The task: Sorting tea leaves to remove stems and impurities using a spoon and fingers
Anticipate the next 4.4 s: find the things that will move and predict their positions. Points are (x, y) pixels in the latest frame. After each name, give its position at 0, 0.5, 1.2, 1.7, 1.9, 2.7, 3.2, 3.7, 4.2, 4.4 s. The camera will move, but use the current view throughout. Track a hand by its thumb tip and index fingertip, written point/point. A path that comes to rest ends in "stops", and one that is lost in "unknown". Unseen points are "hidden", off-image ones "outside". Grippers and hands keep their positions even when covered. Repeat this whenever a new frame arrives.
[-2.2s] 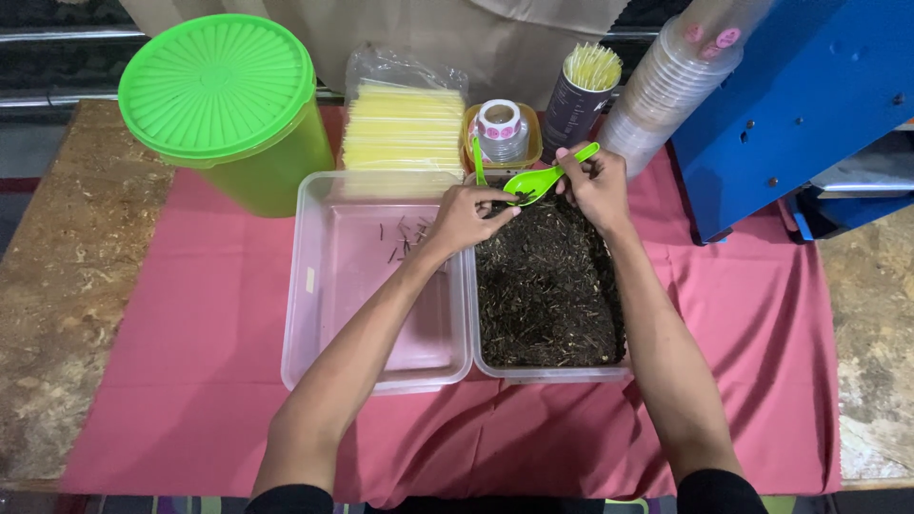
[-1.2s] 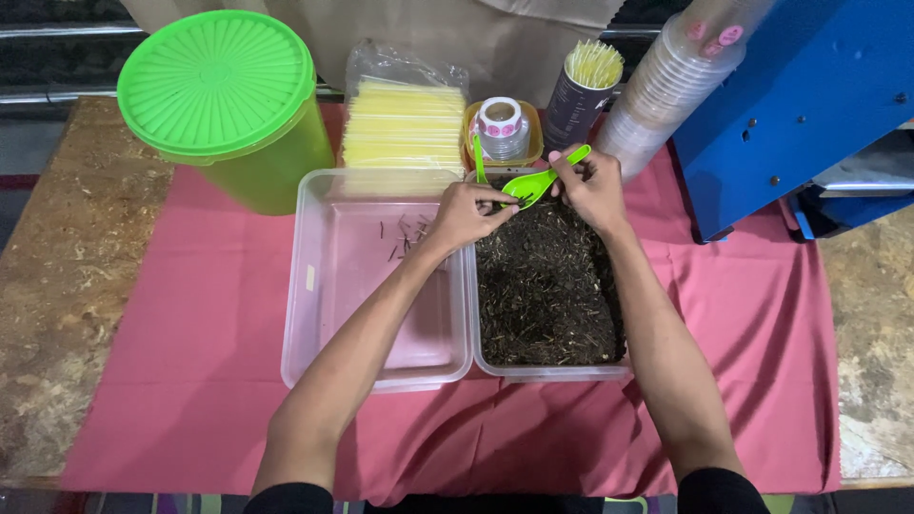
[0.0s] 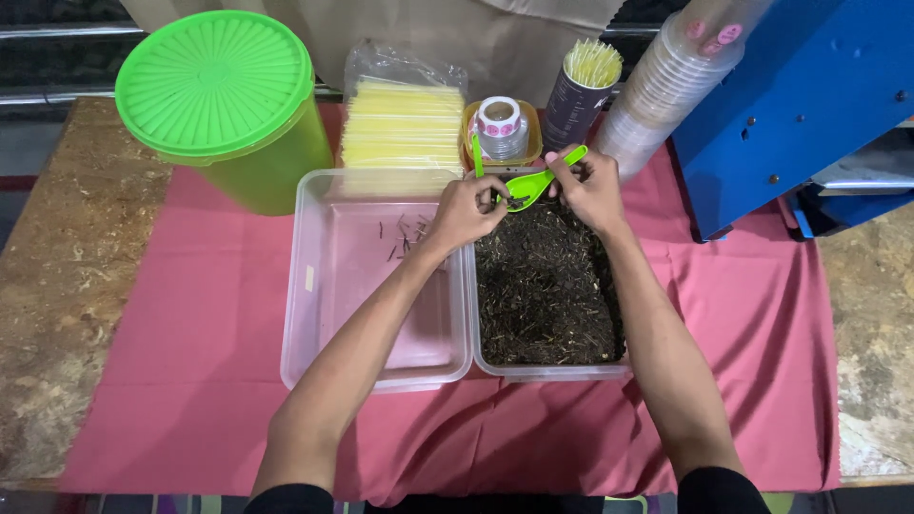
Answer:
left hand: (502, 208)/(507, 200) (512, 215)/(520, 202) (517, 217)/(525, 195) (514, 214)/(524, 196) (513, 215)/(523, 197) (510, 206)/(517, 195) (506, 197)/(508, 182) stops

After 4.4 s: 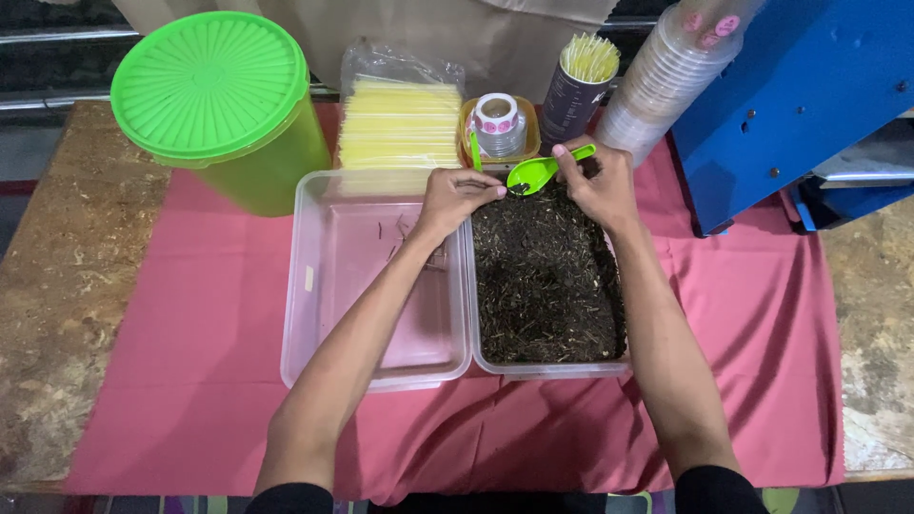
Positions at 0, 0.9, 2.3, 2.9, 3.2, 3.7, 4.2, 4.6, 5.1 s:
green plastic spoon: (548, 167) (536, 170) (529, 178) (545, 173) (542, 174) (543, 174) (549, 172) (538, 175) (548, 171)
left hand: (504, 193)/(501, 179) (493, 174)/(494, 168) (491, 172)/(490, 167) (499, 188)/(499, 176) (502, 195)/(507, 183) (499, 210)/(512, 198) (502, 205)/(509, 195) stops
right hand: (559, 148)/(554, 157) (545, 163)/(543, 162) (538, 169)/(529, 166) (559, 148)/(554, 161) (551, 152)/(548, 163) (551, 153)/(548, 165) (558, 150)/(555, 163) (543, 166)/(539, 167) (559, 149)/(555, 159)

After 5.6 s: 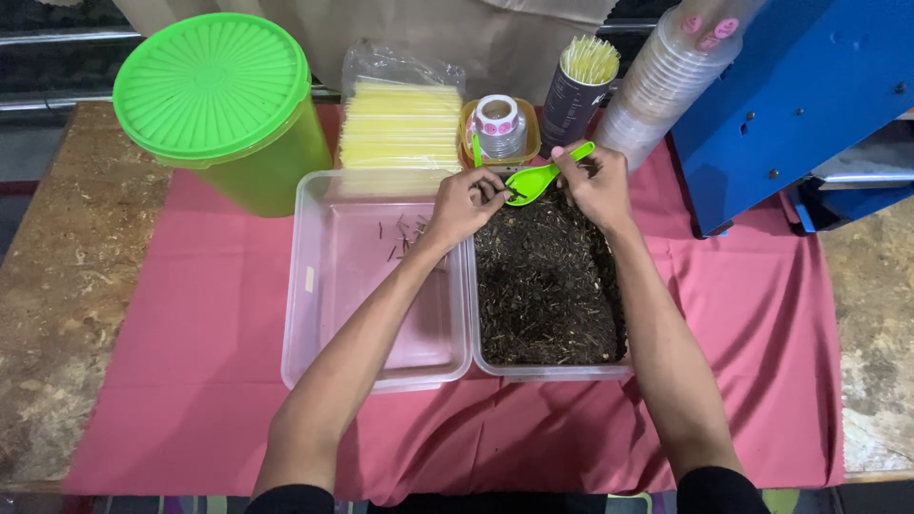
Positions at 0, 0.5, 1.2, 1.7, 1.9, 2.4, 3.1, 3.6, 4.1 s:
green plastic spoon: (547, 173) (545, 175) (541, 175) (537, 175) (533, 177) (523, 180) (518, 188) (527, 185) (541, 177)
left hand: (501, 200)/(503, 190) (503, 199)/(507, 177) (500, 196)/(507, 184) (499, 190)/(502, 179) (501, 191)/(503, 180) (455, 196)/(454, 191) (405, 250)/(408, 240) (412, 229)/(412, 226) (405, 211)/(407, 201)
right hand: (557, 153)/(552, 162) (554, 154)/(549, 164) (546, 165)/(542, 165) (538, 167)/(536, 164) (535, 167)/(532, 165) (537, 161)/(534, 171) (531, 166)/(529, 175) (537, 160)/(534, 170) (550, 155)/(547, 165)

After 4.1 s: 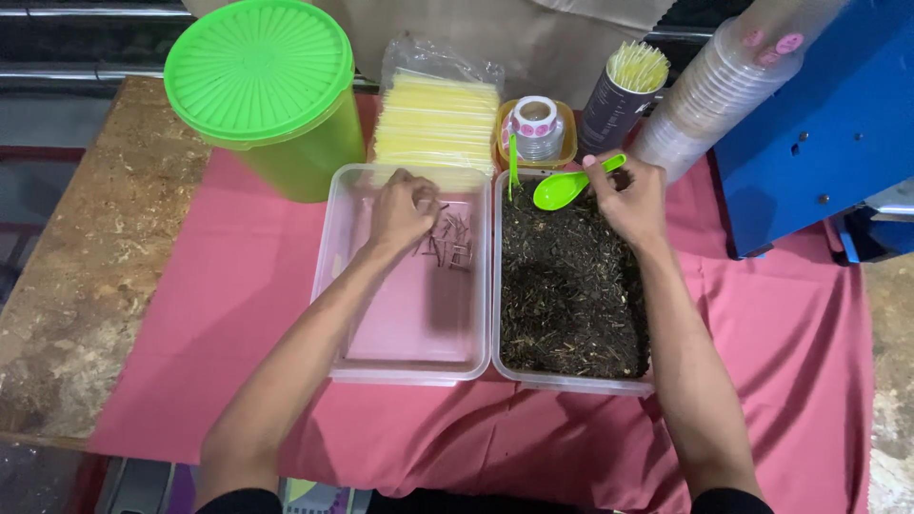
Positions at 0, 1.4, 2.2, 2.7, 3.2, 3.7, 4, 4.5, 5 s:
green plastic spoon: (577, 181) (647, 176) (612, 189) (624, 176) (625, 181) (623, 183) (625, 182) (631, 184) (608, 184)
left hand: (435, 205)/(437, 195) (499, 191)/(515, 202) (500, 177)/(516, 180) (530, 208)/(551, 191) (493, 161)/(520, 163) (501, 146)/(496, 114) (501, 159)/(495, 114) (507, 161)/(518, 126) (497, 155)/(519, 136)
right hand: (589, 160)/(585, 170) (662, 152)/(670, 165) (609, 170)/(618, 180) (635, 149)/(645, 171) (637, 153)/(648, 175) (637, 153)/(646, 175) (637, 154)/(644, 173) (635, 164)/(643, 173) (614, 163)/(621, 176)

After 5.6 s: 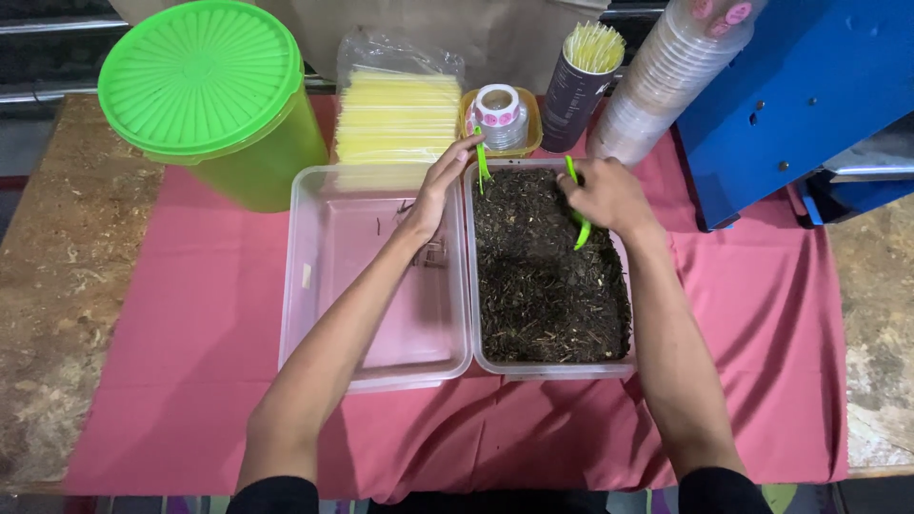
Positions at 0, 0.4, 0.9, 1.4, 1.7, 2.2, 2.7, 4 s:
green plastic spoon: (578, 207) (571, 178) (538, 167) (563, 166) (543, 162) (522, 169) (572, 153) (562, 165)
left hand: (465, 149)/(486, 130) (472, 153)/(489, 136) (464, 144)/(477, 119) (468, 149)/(481, 122) (465, 145)/(483, 120) (468, 138)/(482, 111) (476, 144)/(480, 140) (500, 180)/(506, 182)
right hand: (563, 184)/(572, 193) (568, 151)/(582, 173) (546, 163)/(541, 158) (564, 166)/(560, 160) (546, 164)/(532, 153) (525, 175)/(515, 159) (585, 142)/(582, 143) (570, 167)/(568, 175)

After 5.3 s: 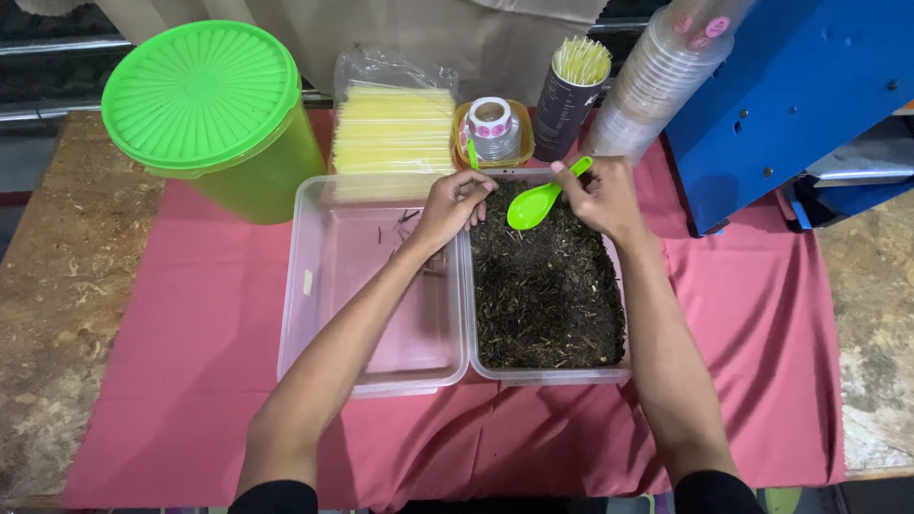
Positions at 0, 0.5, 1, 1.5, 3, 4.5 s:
green plastic spoon: (548, 193) (560, 184) (547, 197) (548, 192) (545, 190) (548, 173)
left hand: (491, 185)/(498, 185) (490, 186)/(499, 181) (490, 188)/(499, 182) (495, 196)/(503, 188) (496, 213)/(505, 211) (502, 201)/(508, 191)
right hand: (560, 172)/(564, 188) (573, 149)/(587, 180) (556, 168)/(568, 194) (559, 162)/(567, 188) (558, 163)/(566, 190) (554, 157)/(551, 158)

